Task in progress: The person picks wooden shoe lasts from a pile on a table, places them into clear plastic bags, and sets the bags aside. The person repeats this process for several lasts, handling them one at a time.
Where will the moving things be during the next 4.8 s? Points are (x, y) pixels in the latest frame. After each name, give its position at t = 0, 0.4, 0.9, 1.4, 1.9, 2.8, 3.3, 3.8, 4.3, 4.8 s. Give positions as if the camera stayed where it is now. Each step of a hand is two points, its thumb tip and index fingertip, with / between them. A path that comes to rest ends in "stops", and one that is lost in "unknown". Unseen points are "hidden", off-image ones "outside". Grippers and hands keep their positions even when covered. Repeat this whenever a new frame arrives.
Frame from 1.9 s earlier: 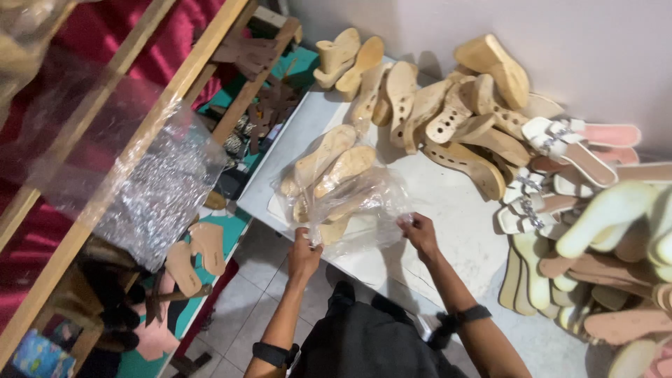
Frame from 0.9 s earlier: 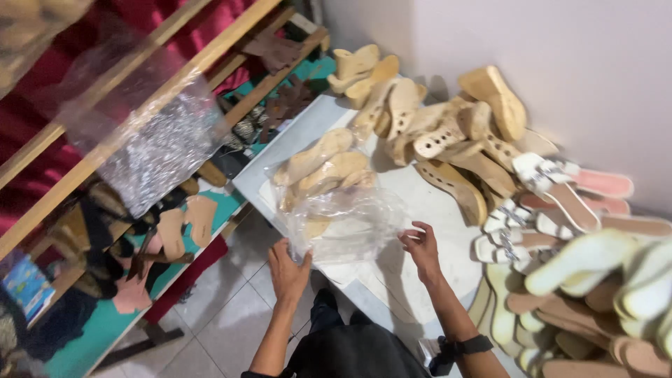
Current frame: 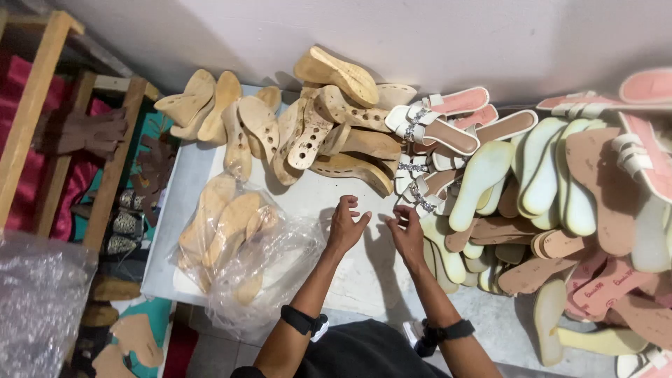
wooden wedge last with holes: (352, 170) (352, 170) (353, 178) (356, 242) (357, 231) (354, 230) (350, 233) (346, 237) (347, 234) (346, 255)
wooden wedge last with holes: hidden hidden hidden hidden (380, 173) (382, 190) (382, 210) (389, 207) (380, 227) (368, 235)
tan wooden last with holes: (370, 144) (370, 144) (370, 144) (370, 144) (370, 144) (373, 163) (387, 179) (385, 170) (388, 164) (388, 164)
left hand: (368, 215)/(353, 201) (362, 201)/(348, 188) (357, 205)/(350, 186) (366, 233)/(356, 222) (359, 217)/(352, 207) (354, 209)/(343, 206) (347, 218)/(339, 211) (343, 226)/(335, 210) (336, 220)/(334, 210) (306, 210)/(347, 216)
right hand: (387, 220)/(397, 209) (379, 195)/(394, 184) (378, 198)/(385, 190) (378, 224)/(384, 206) (388, 182)/(385, 187) (399, 190)/(382, 197) (404, 218)/(384, 226) (412, 214)/(394, 224) (392, 262)/(407, 241) (385, 285)/(415, 239)

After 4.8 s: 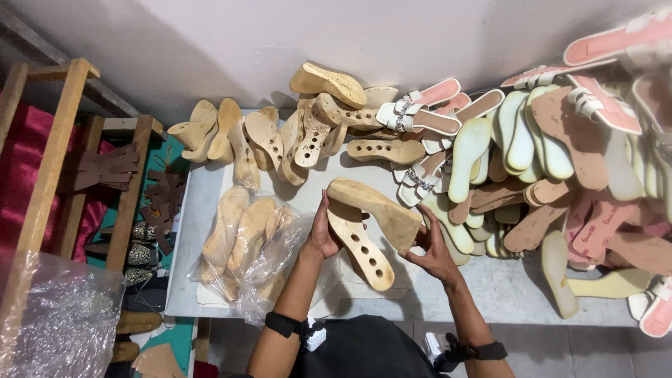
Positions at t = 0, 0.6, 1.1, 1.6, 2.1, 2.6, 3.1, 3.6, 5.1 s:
wooden wedge last with holes: (359, 243) (346, 239) (341, 223) (340, 233) (340, 236) (340, 238) (346, 223) (344, 216) (274, 309)
wooden wedge last with holes: (378, 211) (380, 264) (361, 264) (371, 247) (370, 256) (370, 261) (380, 272) (369, 268) (303, 321)
left hand: (321, 192)/(357, 197) (329, 205)/(359, 219) (359, 228)/(356, 218) (351, 216)/(338, 208) (345, 216)/(344, 212) (340, 219)/(345, 218) (340, 218)/(351, 217) (367, 241)/(343, 229) (266, 332)/(261, 323)
right hand: (400, 253)/(420, 208) (405, 250)/(397, 221) (374, 245)/(365, 219) (371, 244)/(384, 206) (367, 259)/(375, 223) (365, 262)/(373, 233) (374, 261)/(369, 232) (366, 261)/(363, 226) (295, 308)/(293, 314)

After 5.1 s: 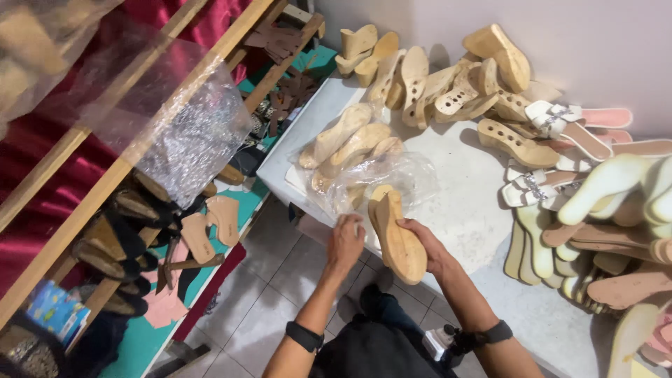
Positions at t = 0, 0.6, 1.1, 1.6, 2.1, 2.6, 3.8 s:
wooden wedge last with holes: (378, 213) (432, 178) (433, 152) (387, 139) (369, 129) (373, 137) (381, 158)
wooden wedge last with holes: (397, 237) (401, 237) (398, 227) (388, 210) (383, 207) (377, 198) (371, 200)
left hand: (361, 227)/(359, 218) (395, 177)/(420, 155) (404, 162)/(408, 161) (403, 178)/(414, 162) (362, 194)/(347, 158) (351, 217)/(341, 196) (347, 227)/(341, 212)
right hand: (402, 220)/(385, 229) (398, 220)/(403, 213) (392, 216)/(396, 211) (397, 201)/(378, 200) (391, 201)/(391, 194) (390, 193)/(376, 191) (371, 198)/(391, 193)

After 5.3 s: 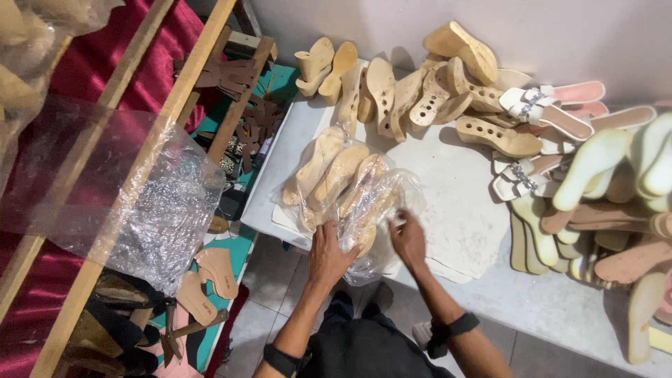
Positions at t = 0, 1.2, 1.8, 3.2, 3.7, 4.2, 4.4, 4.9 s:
pale speckled wooden last with holes: (430, 99) (430, 99) (445, 88) (427, 127) (428, 146) (427, 157) (421, 162) (407, 165)
wooden last with black heel tip: hidden hidden hidden (442, 149) (432, 163) (443, 162) (444, 171) (464, 156)
left hand: (361, 247)/(334, 223) (414, 179)/(401, 159) (433, 124)/(413, 110) (425, 148)/(416, 139) (421, 161)/(417, 153) (416, 171)/(414, 167) (412, 172)/(412, 171) (414, 164)/(389, 166)
right hand: (388, 221)/(403, 210) (428, 193)/(445, 183) (431, 129)/(441, 130) (442, 166)/(446, 171) (431, 181)/(446, 184) (453, 184)/(457, 188) (464, 198)/(470, 197) (480, 204)/(498, 201)

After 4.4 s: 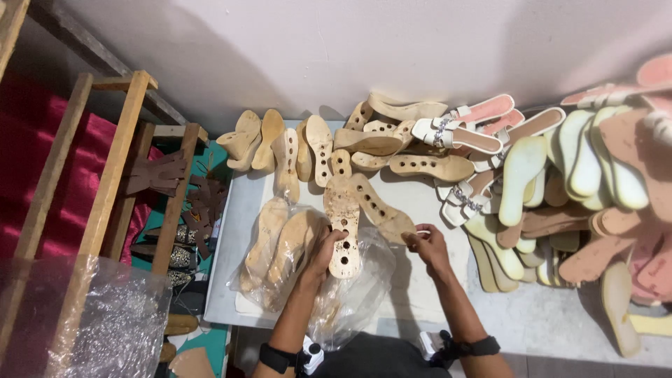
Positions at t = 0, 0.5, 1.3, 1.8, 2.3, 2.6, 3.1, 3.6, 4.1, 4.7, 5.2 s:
clear plastic bag of wooden lasts: (313, 273) (313, 273) (313, 273) (313, 273) (313, 273) (313, 273) (313, 273) (303, 263) (302, 253) (303, 250) (300, 261)
pale speckled wooden last with holes: (343, 227) (333, 232) (336, 241) (349, 240) (368, 247) (383, 260) (385, 273) (360, 272) (354, 264) (353, 266) (357, 271)
wooden last with black heel tip: (382, 212) (381, 210) (359, 268) (377, 283) (383, 310) (408, 310) (416, 315) (370, 296) (350, 279) (349, 280) (350, 285)
left hand: (343, 233)/(345, 230) (340, 229)/(326, 227) (338, 243)/(341, 235) (368, 270)/(355, 252) (388, 294)/(375, 262) (404, 289)/(408, 289) (402, 293)/(398, 295) (359, 321)/(359, 336) (343, 311)/(326, 313) (357, 319)/(350, 312) (364, 334)/(361, 327)
right hand: (408, 235)/(414, 231) (410, 254)/(425, 247) (349, 329)/(360, 309) (358, 321)/(399, 281) (397, 303)/(408, 270) (416, 298)/(410, 276) (419, 304)/(410, 280) (378, 281)/(367, 286) (360, 270)/(359, 266) (355, 270)/(355, 258) (355, 279)/(363, 264)

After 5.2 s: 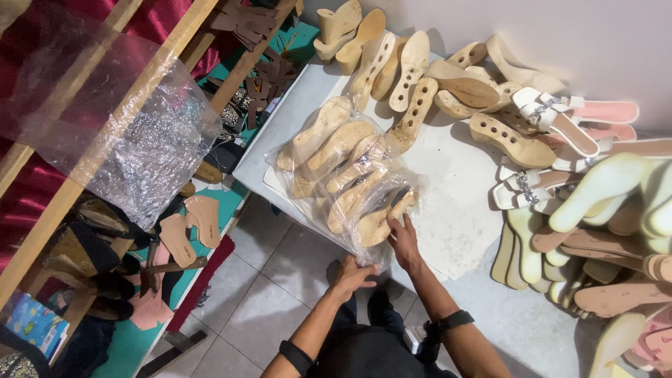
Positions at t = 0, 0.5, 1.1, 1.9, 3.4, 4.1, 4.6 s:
clear plastic bag of wooden lasts: (346, 178) (352, 179) (361, 179) stops
left hand: (377, 267)/(375, 261) (373, 246)/(347, 239) (358, 245)/(351, 243) (362, 253)/(357, 250) (383, 274)/(382, 269) (393, 286)/(387, 274) (391, 277)/(388, 274)
right hand: (392, 218)/(401, 210) (418, 207)/(428, 199) (448, 175)/(446, 175) (388, 218)/(408, 190) (379, 218)/(382, 209) (383, 209)/(388, 196) (434, 198)/(457, 187)

